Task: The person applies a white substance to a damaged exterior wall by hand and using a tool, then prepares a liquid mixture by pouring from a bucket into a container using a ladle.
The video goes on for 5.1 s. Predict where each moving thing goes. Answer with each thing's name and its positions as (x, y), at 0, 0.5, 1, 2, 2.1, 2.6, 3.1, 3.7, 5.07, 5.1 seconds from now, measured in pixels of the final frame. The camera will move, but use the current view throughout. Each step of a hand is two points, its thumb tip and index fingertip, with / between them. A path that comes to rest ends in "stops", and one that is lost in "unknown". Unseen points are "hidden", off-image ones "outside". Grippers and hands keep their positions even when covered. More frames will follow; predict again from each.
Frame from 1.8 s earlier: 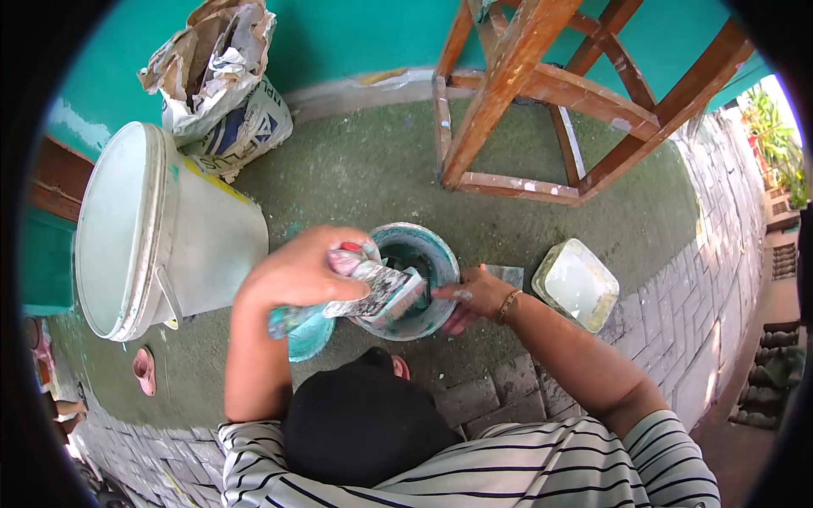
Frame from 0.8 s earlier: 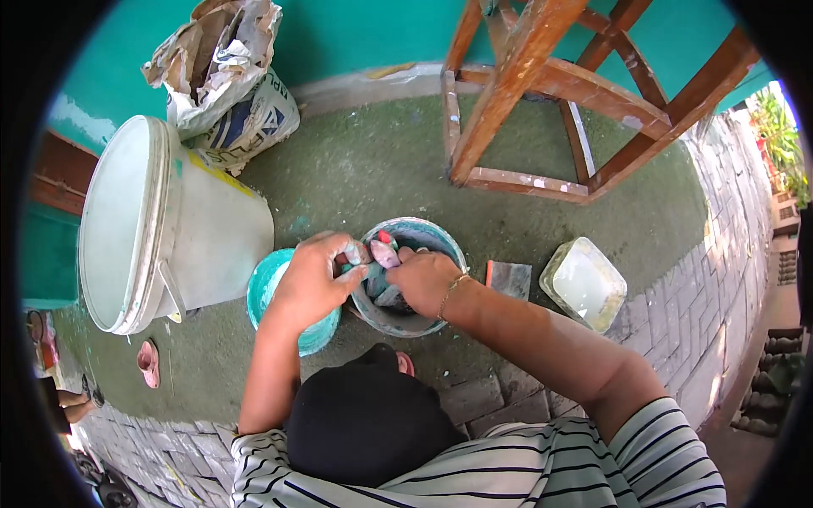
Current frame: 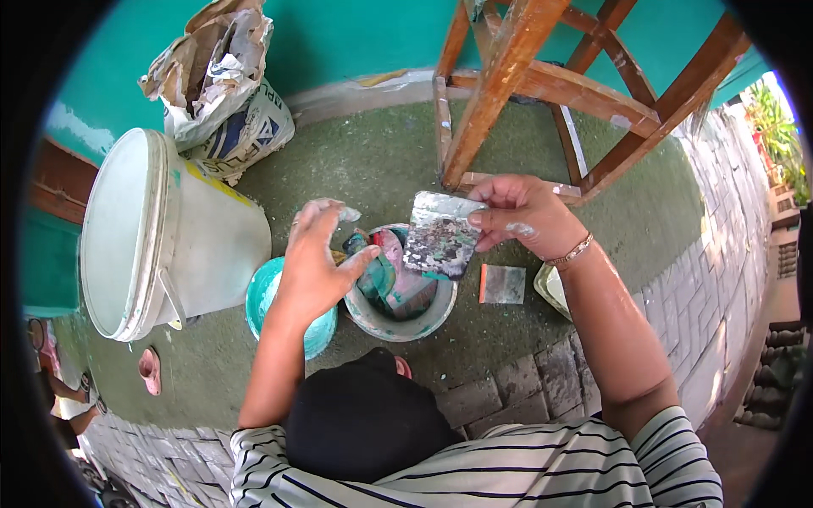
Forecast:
small paint-stained bucket: (400, 290) (400, 290) (418, 289) (309, 91) (312, 92) (320, 108) stops
scraper with orange grip: (502, 284) (502, 284) (502, 284) (502, 284) (502, 284) (502, 284) (502, 284) (502, 284) (565, 324) (565, 322)
teal plastic bowl: (291, 309) (291, 309) (291, 309) (291, 309) (291, 309) (291, 309) (296, 304) (368, 245) (311, 61) (308, 62)
left hand: (360, 244)/(348, 215) (363, 269)/(357, 236) (369, 260)/(375, 260) (313, 108)/(302, 110) (319, 107)/(314, 108) (273, 218)/(271, 208) (268, 340)/(271, 338) (342, 287)/(339, 269) (284, 82)/(291, 91) (284, 81)/(294, 90)
right hand: (473, 216)/(469, 211) (440, 250)/(436, 233) (457, 278)/(468, 289) (501, 294)/(497, 297) (506, 301)/(502, 304) (516, 313)/(508, 310) (543, 325)/(533, 321) (497, 298)/(485, 266) (586, 312)/(582, 303) (586, 312)/(581, 303)

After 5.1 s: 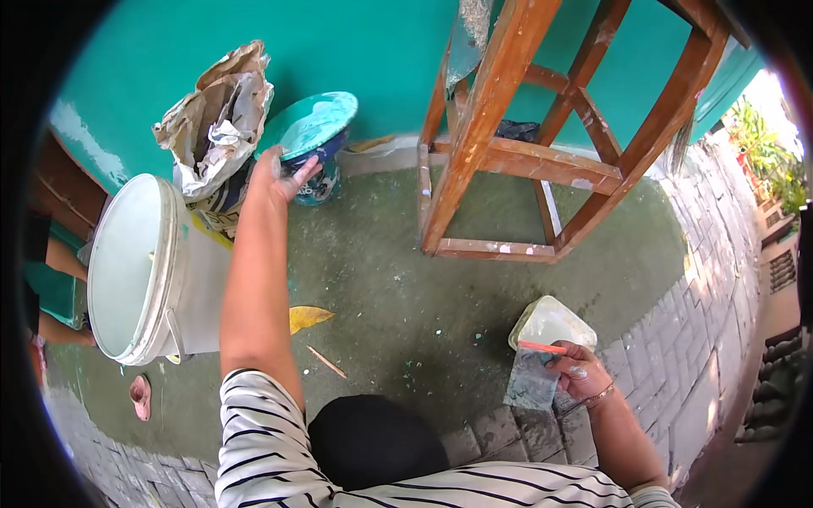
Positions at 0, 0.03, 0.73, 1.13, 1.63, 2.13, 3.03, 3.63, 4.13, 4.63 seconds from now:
scraper with orange grip: (533, 376) (534, 374) (531, 374) (467, 321) (421, 323) (388, 302) (289, 272) (349, 268) (495, 303) (557, 311)
white rectangular plastic tub: (553, 326) (553, 326) (553, 326) (553, 326) (552, 338) (546, 343) (332, 247) (332, 221) stops
left hand: (285, 146)/(292, 153) (286, 144)/(294, 152) (402, 233)/(403, 230) (465, 314)/(470, 313) (420, 315)/(424, 312) (382, 296)/(387, 290) (275, 271)/(281, 261) (347, 278)/(350, 263) (475, 313)/(499, 305) (521, 321)/(544, 326)
right hand: (555, 364)/(551, 356) (555, 364)/(551, 356) (543, 356)/(532, 350) (557, 323)/(556, 319) (563, 345)/(566, 335) (574, 366)/(570, 361) (374, 257)/(373, 259) (396, 232)/(395, 254) (529, 303)/(512, 293) (573, 325)/(565, 308)

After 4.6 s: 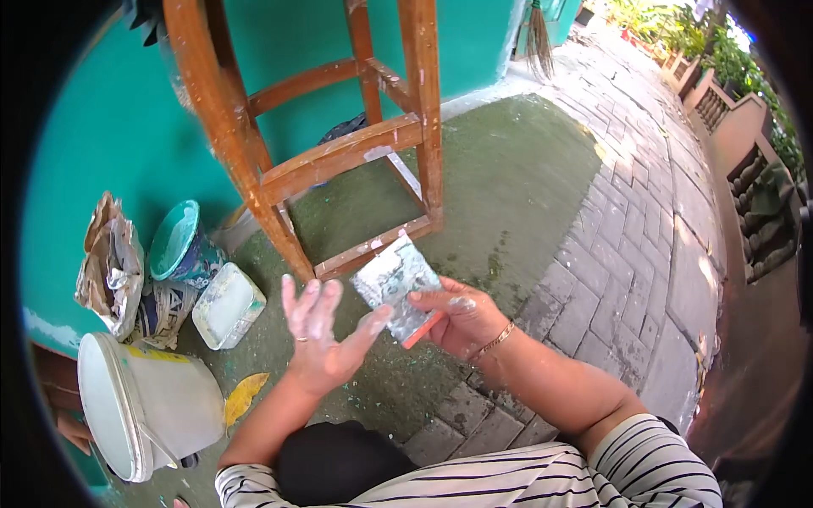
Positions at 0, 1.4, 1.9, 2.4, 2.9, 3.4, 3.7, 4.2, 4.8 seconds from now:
scraper with orange grip: (401, 290) (617, 301) (622, 302) hidden hidden hidden hidden (637, 420) (639, 414)
left hand: (360, 319)/(377, 314) (446, 380)/(430, 333) (377, 370)/(370, 340) (359, 343)/(354, 320) (369, 330)/(370, 312) (362, 335)/(358, 318) (375, 329)/(370, 314) (400, 323)/(393, 313) (382, 338)/(374, 328)
right hand: (417, 297)/(408, 282) (631, 305)/(629, 298) (629, 306)/(625, 308) (666, 415)/(665, 414) (657, 419)/(653, 420) (657, 416)/(654, 416) (647, 404)/(644, 405) (638, 421)/(638, 418) (659, 462)/(656, 463)

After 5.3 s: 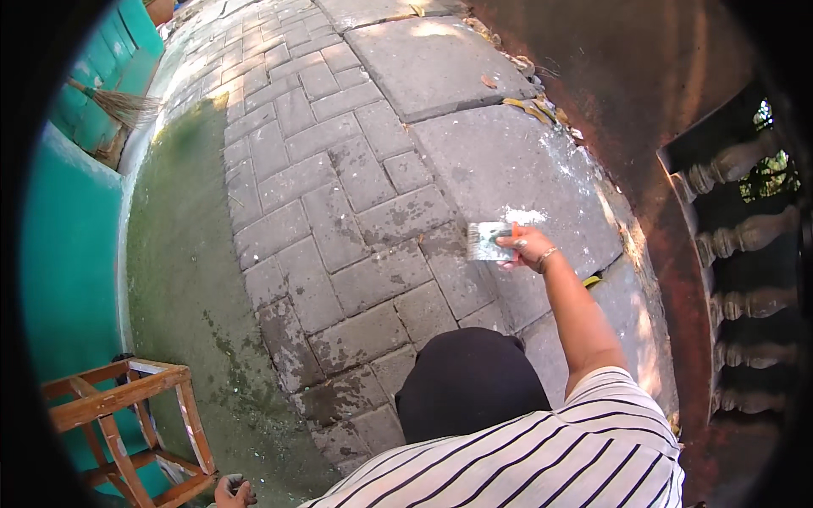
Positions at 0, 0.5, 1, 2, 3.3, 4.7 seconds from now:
scraper with orange grip: (492, 241) (445, 236) (383, 229) hidden (310, 356) hidden
left hand: (243, 483)/(238, 476) (245, 492)/(240, 487) outside/(224, 495) outside unknown
right hand: (499, 245)/(498, 244) (579, 223)/(580, 225) (391, 233)/(393, 227) (229, 361)/(244, 355) (331, 341)/(328, 319) unknown

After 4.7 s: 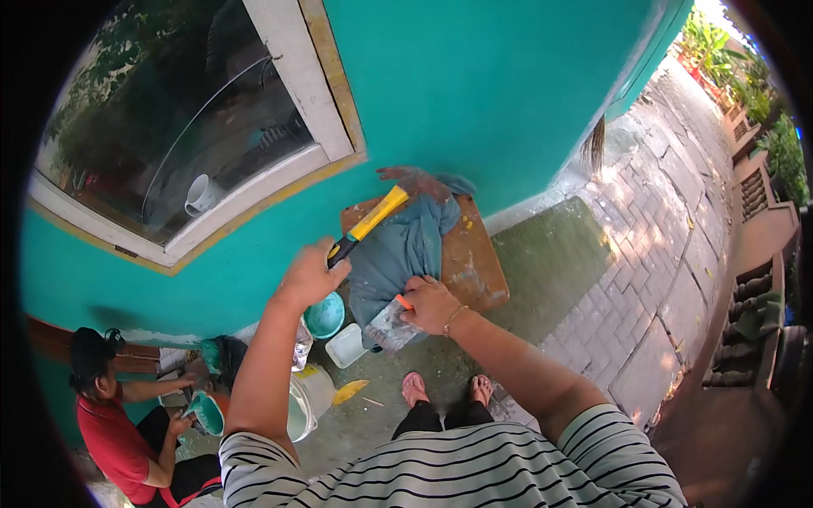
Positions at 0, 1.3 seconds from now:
scraper with orange grip: (394, 325) (676, 323)
yellow and black hammer: (376, 217) (480, 279)
blue-gray cloth: (396, 260) (594, 306)
left hand: (348, 267)/(334, 255) (584, 336)/(586, 309)
right hand: (408, 320)/(410, 309) (693, 312)/(686, 302)

